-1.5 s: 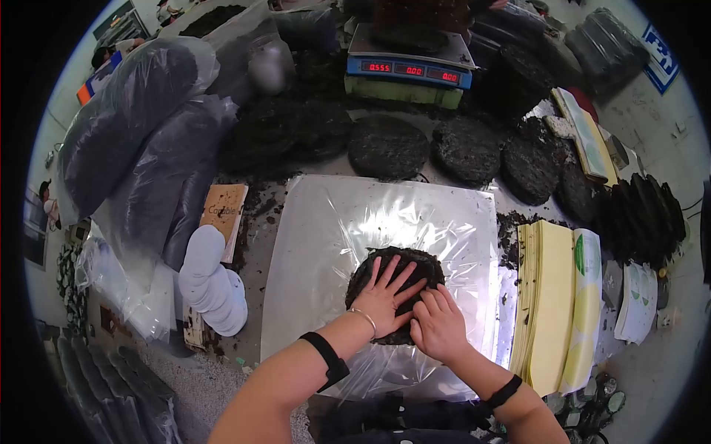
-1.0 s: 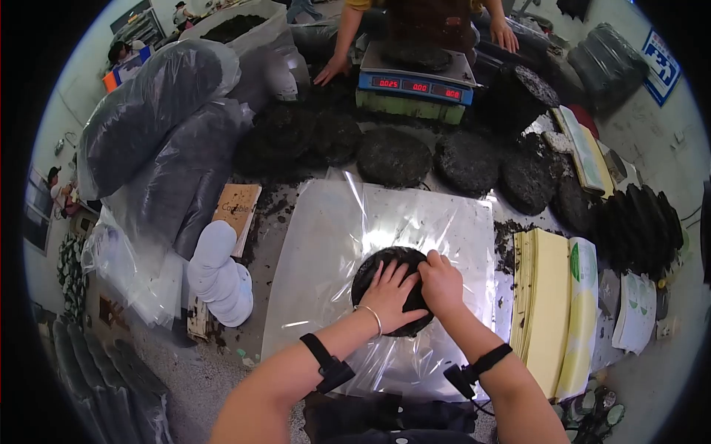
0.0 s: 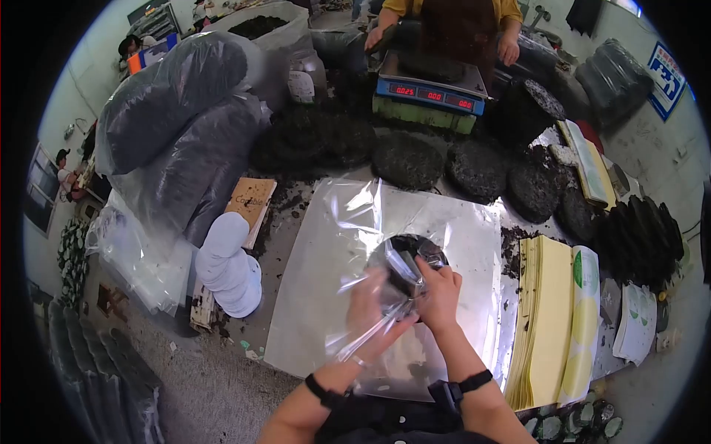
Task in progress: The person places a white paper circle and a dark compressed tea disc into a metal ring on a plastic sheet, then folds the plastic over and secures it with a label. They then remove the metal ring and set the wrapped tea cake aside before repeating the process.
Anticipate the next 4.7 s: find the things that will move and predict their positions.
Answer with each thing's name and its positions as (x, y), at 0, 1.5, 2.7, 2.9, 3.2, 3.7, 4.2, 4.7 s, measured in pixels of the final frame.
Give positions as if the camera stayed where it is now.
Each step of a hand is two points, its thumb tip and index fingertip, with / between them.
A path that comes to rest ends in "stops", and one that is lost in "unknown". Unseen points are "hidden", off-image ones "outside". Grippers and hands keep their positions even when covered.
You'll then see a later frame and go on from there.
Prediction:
dark tea disc: (409, 272) (403, 262) (406, 292) (406, 290) (402, 291) (392, 282) (390, 296) (421, 313)
clear plastic sheet: (383, 277) (403, 265) (365, 325) (382, 318) (399, 308) (395, 307) (401, 308) (409, 302)
metal ring mold: (411, 280) (411, 280) (411, 280) (411, 280) (411, 280) (411, 280) (411, 280) (493, 415)
round green and white label: (585, 270) (585, 270) (587, 263) (631, 295) (478, 296) (392, 280) (389, 294) (428, 316)
left hand: (408, 313)/(386, 284) (406, 290)/(408, 286) (408, 312)/(413, 274) (411, 310)/(423, 274) (417, 310)/(422, 280) (409, 301)/(407, 278) (365, 278)/(364, 265) (425, 337)/(414, 296)
right hand: (421, 291)/(425, 266) (407, 291)/(419, 266) (580, 277)/(581, 274) (637, 308)/(634, 311) (489, 326)/(494, 294) (399, 297)/(402, 260) (367, 316)/(365, 283) (442, 370)/(431, 356)

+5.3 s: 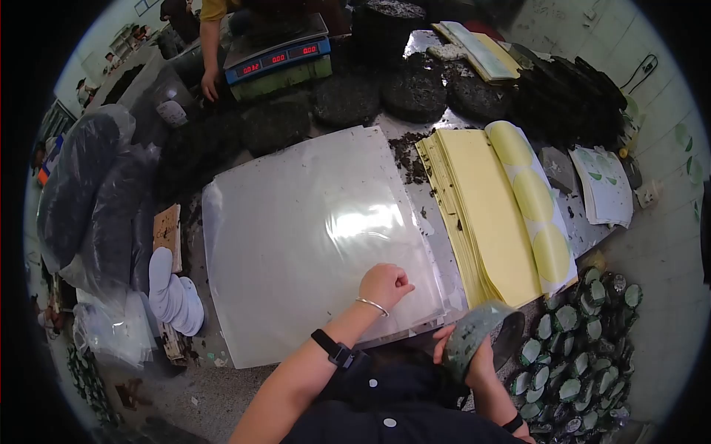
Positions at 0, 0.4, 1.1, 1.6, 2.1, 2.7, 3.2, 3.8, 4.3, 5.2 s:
metal ring mold: (484, 340) (486, 251) (455, 200) (319, 244) stops
white paper circle: (160, 272) (160, 272) (160, 272) (160, 272) (160, 272) (160, 271) (143, 267) hidden hidden hidden
dark tea disc: hidden hidden hidden hidden (227, 121) (233, 118) (226, 116) (314, 247) (336, 258) (352, 276)
left hand: (416, 302)/(400, 294) (398, 293)/(389, 291) (417, 292)/(411, 289) (321, 241)/(309, 238) (264, 327)/(253, 311) (174, 276)/(168, 274) (162, 272)/(160, 275) (304, 280)/(278, 234) (321, 276)/(309, 226) (223, 227)/(237, 221)
right hand: (487, 318)/(436, 334) (510, 222)/(449, 233) (428, 199)/(418, 191) (310, 312)/(308, 290) (398, 295)/(390, 280) (244, 141)/(231, 113) (258, 114)/(231, 108) (352, 274)/(318, 254) (337, 267)/(321, 224) (252, 150)/(234, 127)

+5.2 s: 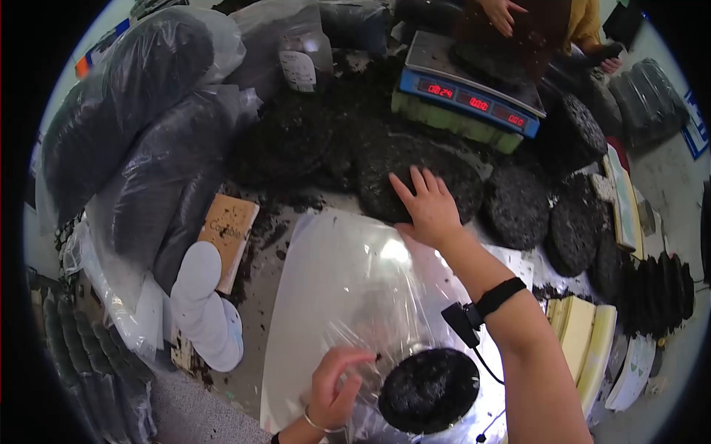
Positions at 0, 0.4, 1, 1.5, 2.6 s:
clear plastic sheet: (383, 333) (383, 333) (383, 333) (383, 333) (399, 331)
dark tea disc: (413, 180) (453, 350) (436, 402) (429, 394) (435, 411)
left hand: (353, 374)/(367, 355) (293, 411)/(321, 379) (449, 414)/(477, 390) (440, 410)/(463, 377) (414, 437)/(389, 425)
right hand: (402, 217)/(396, 173) (472, 402)/(465, 394) (436, 442)/(432, 427) (444, 423)/(451, 410) (433, 402)/(461, 380)

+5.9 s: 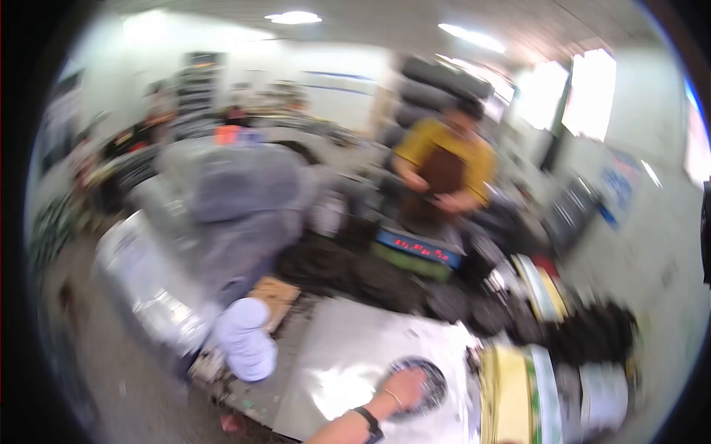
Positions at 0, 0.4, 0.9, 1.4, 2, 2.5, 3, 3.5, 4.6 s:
metal ring mold: (414, 387) (414, 387) (414, 387) (414, 387) (414, 387) (414, 387) (414, 387) (414, 387) outside
round green and white label: hidden (555, 435) (557, 431) (571, 439) outside (426, 373) (418, 373) (415, 391) hidden
left hand: (422, 391)/(421, 378) (418, 394)/(426, 375) (420, 394)/(431, 374) (427, 399)/(427, 371) (425, 398)/(431, 370) (425, 388)/(427, 377) (399, 410)/(407, 392) (407, 373)/(405, 364) (483, 408)/(471, 408)
right hand: (505, 443)/(505, 438) outside outside/(540, 439) outside outside (424, 405)/(426, 381) (409, 384)/(407, 364) (416, 435)/(402, 422) outside

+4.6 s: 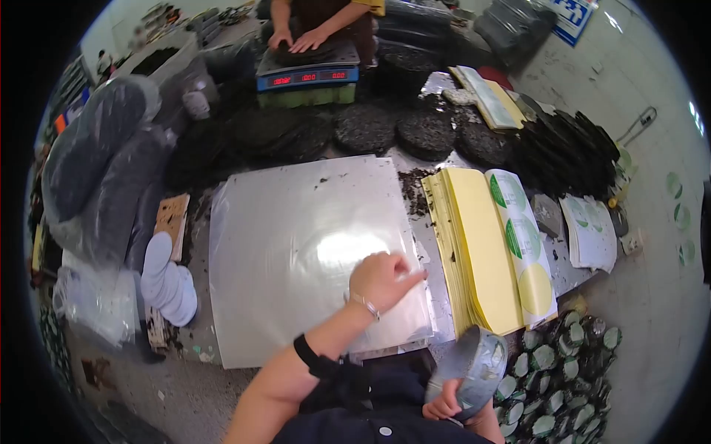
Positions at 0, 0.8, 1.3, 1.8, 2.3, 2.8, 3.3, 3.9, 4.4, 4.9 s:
metal ring mold: (468, 374) (460, 274) (309, 240) stops
white paper circle: (157, 254) (157, 254) (157, 254) (157, 254) (157, 258) (150, 214) (293, 229) hidden hidden hidden
dark tea disc: hidden hidden hidden (340, 121) (340, 121) (343, 117) (313, 148) (303, 223) (320, 208) (304, 223)
left hand: (425, 276)/(408, 276) (403, 307)/(398, 308) (344, 200)/(351, 199) (223, 288)/(221, 287) (166, 272)/(164, 277) (140, 227)/(140, 216) (301, 266)/(287, 233) (277, 230)/(265, 213) (263, 211)/(256, 207) (265, 221)/(254, 215)
right hand: (475, 370)/(450, 405) (482, 277)/(477, 257) (319, 297)/(305, 281) (373, 304)/(365, 293) (334, 121)/(334, 117) (340, 142)/(330, 124) (340, 193)/(325, 177) (324, 223)/(330, 178) (348, 182)/(353, 174) (329, 203)/(337, 185)

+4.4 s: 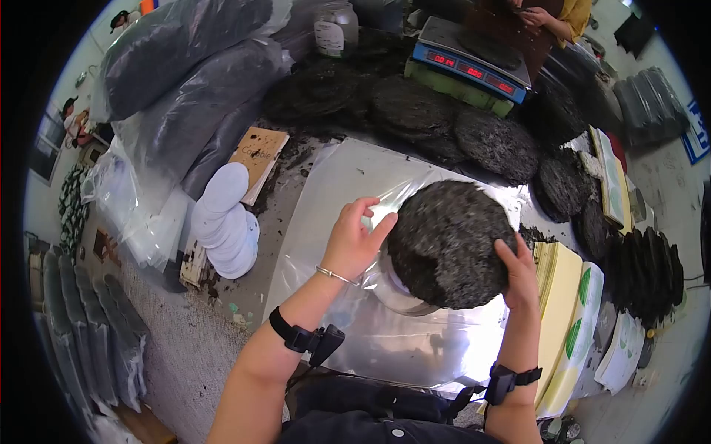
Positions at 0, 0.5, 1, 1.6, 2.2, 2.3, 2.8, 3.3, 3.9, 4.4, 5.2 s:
clear plastic sheet: (394, 272) (394, 272) (394, 272) (394, 272) (394, 272) (394, 272) (394, 272) (394, 272) (394, 272) (394, 272) (394, 243)
dark tea disc: (451, 244) (428, 253) (409, 269) (414, 266) (411, 267) (416, 265) (422, 256) hidden hidden hidden hidden
dark tea disc: (495, 145) (495, 145) (495, 145) (495, 145) (495, 145) (495, 145) (494, 135) (417, 267) (411, 269) (413, 269) (417, 269)
left hand: (391, 222)/(381, 206) (392, 237)/(376, 217) (396, 295)/(413, 233) (408, 302)/(416, 258) (416, 304)/(426, 248) (422, 279)/(427, 230) (418, 231)/(420, 217) (381, 243)/(387, 194) (426, 289)/(439, 259) unknown
right hand: (497, 240)/(500, 225) (470, 255)/(484, 234) (420, 294)/(428, 245) (437, 284)/(444, 261) (427, 283)/(423, 265) (440, 225)/(444, 214) (483, 164)/(491, 133) (437, 322)/(419, 298) (430, 295)/(436, 287) (443, 358)/(456, 357) (430, 280)/(439, 253)

